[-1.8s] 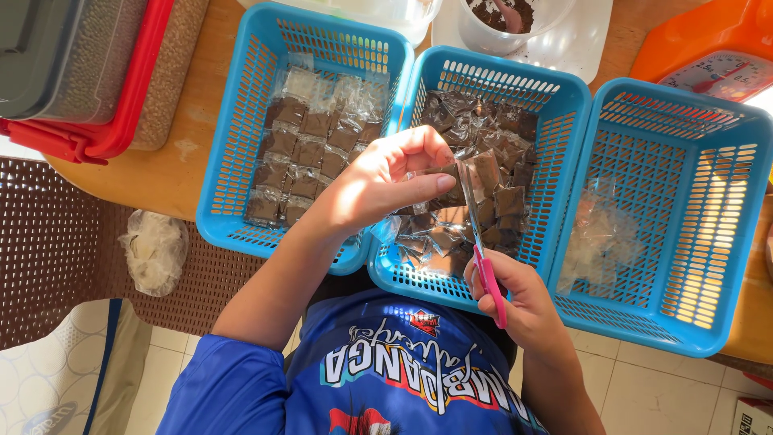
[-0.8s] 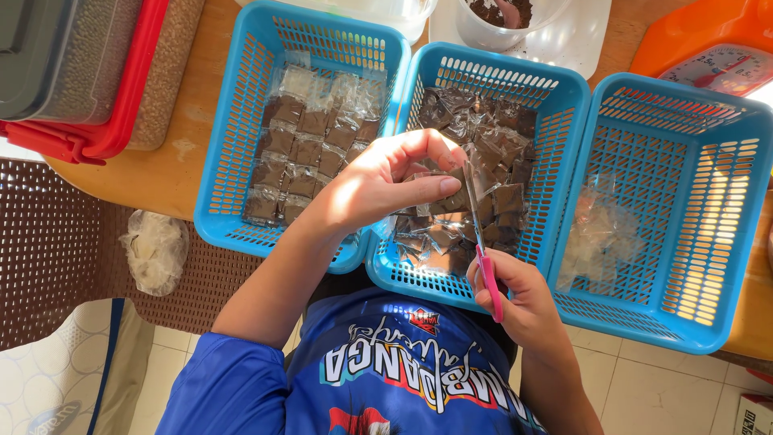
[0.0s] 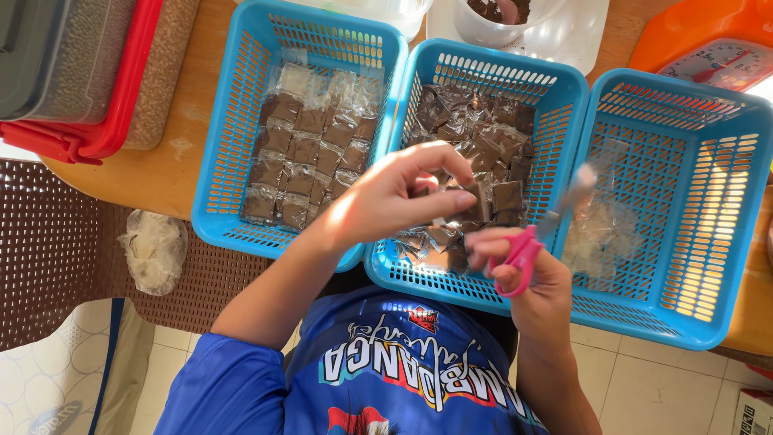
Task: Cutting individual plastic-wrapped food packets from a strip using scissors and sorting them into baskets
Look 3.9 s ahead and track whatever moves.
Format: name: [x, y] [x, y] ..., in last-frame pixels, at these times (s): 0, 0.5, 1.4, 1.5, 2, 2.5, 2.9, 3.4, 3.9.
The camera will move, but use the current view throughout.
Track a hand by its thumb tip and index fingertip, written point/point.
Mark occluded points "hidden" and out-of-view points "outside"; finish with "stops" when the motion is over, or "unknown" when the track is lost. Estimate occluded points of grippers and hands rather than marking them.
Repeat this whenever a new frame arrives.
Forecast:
pink-handled scissors: [543, 230] [587, 210] [477, 242] [477, 243] [476, 240] [478, 241] [478, 240] [480, 239] [560, 214]
strip of plastic-wrapped brown packets: [461, 199] [475, 203] [451, 175] [451, 175] [450, 174] [448, 178] [440, 179] [441, 183] [472, 206]
left hand: [469, 202]/[471, 189] [465, 204]/[466, 197] [453, 177]/[446, 173] [454, 179]/[447, 175] [448, 175]/[443, 172] [452, 180]/[444, 179] [450, 183]/[439, 178] [456, 182]/[446, 183] [480, 212]/[490, 186]
right hand: [495, 267]/[476, 258] [523, 250]/[515, 217] [474, 306]/[468, 292] [473, 305]/[470, 293] [468, 291]/[477, 302] [470, 292]/[480, 302] [469, 291]/[479, 301] [472, 285]/[481, 297] [507, 254]/[498, 223]

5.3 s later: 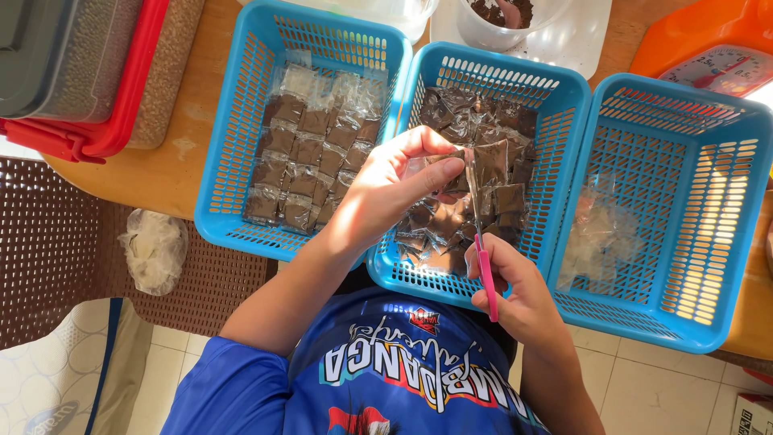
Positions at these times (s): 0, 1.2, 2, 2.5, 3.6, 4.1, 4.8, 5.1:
pink-handled scissors: [479, 236] [481, 234] [517, 220] [575, 215] [477, 234] [478, 232] [479, 227] [542, 216]
strip of plastic-wrapped brown packets: [466, 168] [463, 170] [458, 182] [484, 205] [473, 161] [469, 161] [462, 161] [465, 198]
left hand: [460, 165]/[460, 162] [461, 166]/[462, 162] [476, 181]/[477, 173] [473, 210]/[476, 196] [454, 162]/[447, 163] [452, 162]/[446, 163] [458, 161]/[455, 165] [477, 181]/[474, 181]
right hand: [471, 299]/[470, 280] [471, 282]/[475, 290] [495, 268]/[485, 271] [525, 254]/[512, 226] [468, 290]/[464, 275] [467, 277]/[472, 285] [470, 267]/[476, 282] [502, 260]/[485, 240]

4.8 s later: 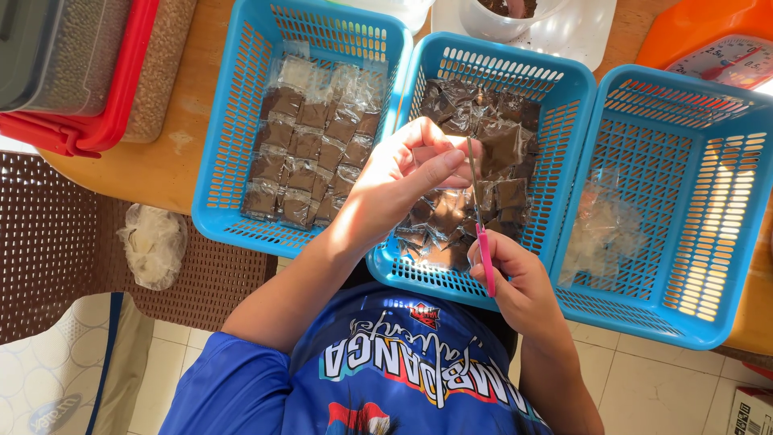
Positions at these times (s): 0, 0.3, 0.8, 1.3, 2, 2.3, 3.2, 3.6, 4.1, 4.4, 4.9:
pink-handled scissors: [479, 222] [545, 211] [694, 207] [618, 197] [539, 205] [563, 184] [569, 190] [492, 240] [486, 228] stops
strip of plastic-wrapped brown packets: [463, 156] [466, 194] [618, 215] [589, 218] hidden hidden hidden hidden hidden hidden hidden
strip of plastic-wrapped brown packets: [275, 141] [275, 141] [269, 148] [264, 154] [431, 173] [482, 187] [482, 187] [447, 137] [462, 152] stops
left hand: [459, 155]/[455, 159] [478, 176]/[475, 176] [356, 156]/[357, 136] [287, 173]/[294, 159] [420, 189]/[435, 171] [461, 210]/[455, 197] [470, 186]/[468, 178] [445, 143]/[440, 143] [455, 157]/[449, 159] [460, 162]/[455, 163] [457, 158]/[449, 160]
right hand: [470, 263]/[476, 279] [503, 256]/[486, 236] [640, 223]/[633, 209] [614, 233]/[619, 252] [515, 253]/[487, 232] [529, 235]/[498, 209] [515, 237]/[502, 210] [487, 331]/[462, 270] [482, 283]/[475, 276] [482, 273]/[478, 276] [476, 269]/[481, 284]

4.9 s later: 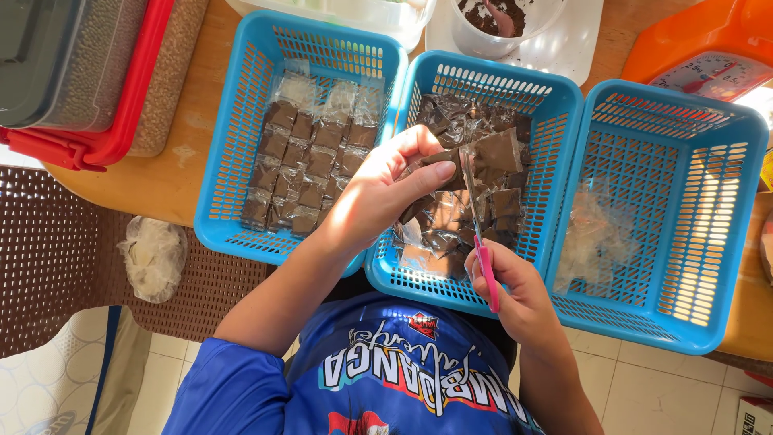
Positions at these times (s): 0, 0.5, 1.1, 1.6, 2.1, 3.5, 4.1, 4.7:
pink-handled scissors: [478, 234] [477, 236] [546, 222] [573, 212] [480, 256] [475, 242] [500, 231] [588, 221]
strip of plastic-wrapped brown packets: [453, 167] [443, 178] [461, 195] [473, 201] [439, 154] [449, 182] [448, 192] [478, 212]
left hand: [452, 171]/[444, 173] [455, 173]/[453, 168] [471, 195]/[471, 185] [476, 208]/[476, 195] [444, 161]/[439, 159] [451, 182]/[445, 181] [469, 196]/[470, 191] [472, 218]/[472, 207]
right hand: [472, 277]/[478, 292] [468, 274]/[480, 292] [498, 262]/[481, 244] [521, 248]/[508, 214] [476, 331]/[462, 286] [465, 285]/[475, 293] [482, 273]/[482, 281] [530, 259]/[516, 226]

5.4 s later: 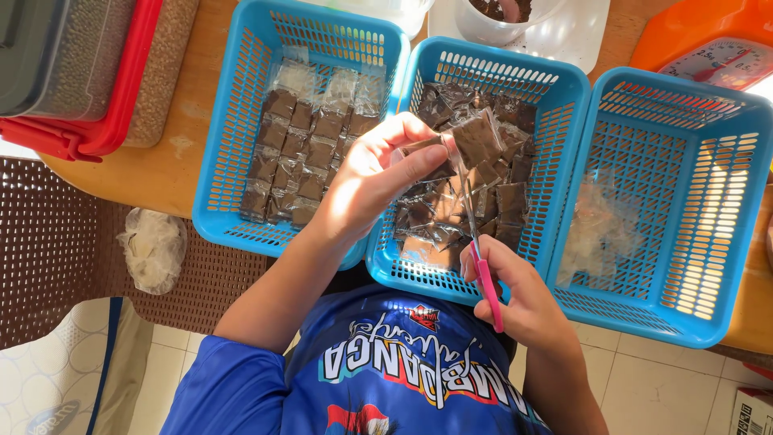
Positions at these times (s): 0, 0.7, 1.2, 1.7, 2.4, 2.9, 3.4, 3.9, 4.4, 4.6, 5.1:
pink-handled scissors: [476, 245] [481, 230] [481, 229] [481, 227] [566, 212] [529, 217] [471, 240] [477, 231] stops
strip of plastic-wrapped brown packets: [452, 146] [464, 166] [461, 166] [450, 166] [489, 204] [468, 162] [470, 148] [469, 167] [469, 164] [467, 164] [463, 161]
left hand: [450, 151]/[446, 148] [464, 166]/[463, 160] [460, 165]/[459, 160] [475, 169]/[475, 162] [483, 212]/[486, 189] [455, 168]/[451, 165] [455, 157]/[457, 151] [460, 167]/[462, 168] [459, 166]/[460, 167] [458, 164]/[461, 168] [459, 160]/[453, 160]
right hand: [470, 314]/[461, 278] [474, 281]/[475, 279] [470, 271]/[479, 283] [472, 269]/[480, 282] [515, 251]/[505, 217] [494, 286]/[495, 264] [463, 304]/[456, 266] [468, 283]/[465, 272] [467, 272]/[469, 279] [467, 272]/[471, 282] [468, 273]/[475, 285]

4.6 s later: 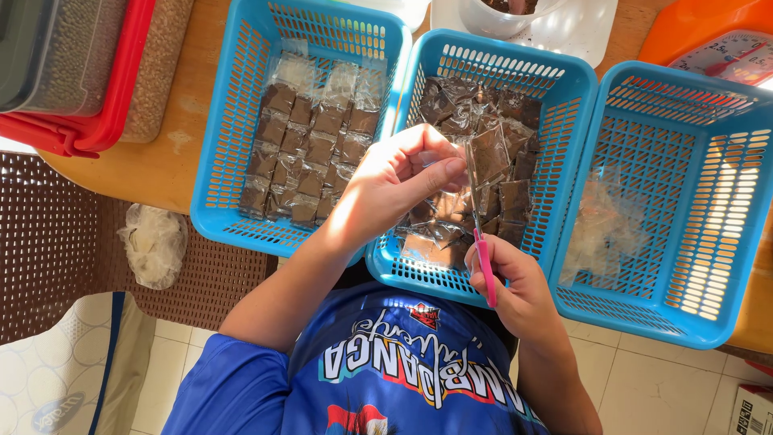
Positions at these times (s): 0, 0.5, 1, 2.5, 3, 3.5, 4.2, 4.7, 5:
pink-handled scissors: [478, 228] [479, 230] [479, 227] [511, 219] [682, 216] [636, 202] [585, 212] [573, 195] [588, 195]
strip of plastic-wrapped brown packets: [470, 162] [466, 160] [462, 159] [462, 187] [595, 223] [597, 218] hidden hidden hidden
strip of plastic-wrapped brown packets: [319, 149] [319, 149] [319, 149] [319, 149] [319, 149] [319, 149] [362, 162] [470, 215] [474, 204]
left hand: [461, 162]/[464, 166] [462, 158]/[455, 158] [454, 155]/[448, 160] [472, 174]/[467, 178] [404, 167]/[399, 137] [295, 171]/[333, 156] [353, 184]/[332, 184] [444, 235]/[435, 231] [462, 226]/[459, 215]
right hand: [469, 272]/[473, 282] [470, 273]/[477, 284] [469, 271]/[477, 283] [483, 271]/[472, 264] [622, 245]/[614, 217] [616, 230]/[613, 235] [558, 255]/[543, 243] [529, 244]/[498, 228] [532, 240]/[511, 221]

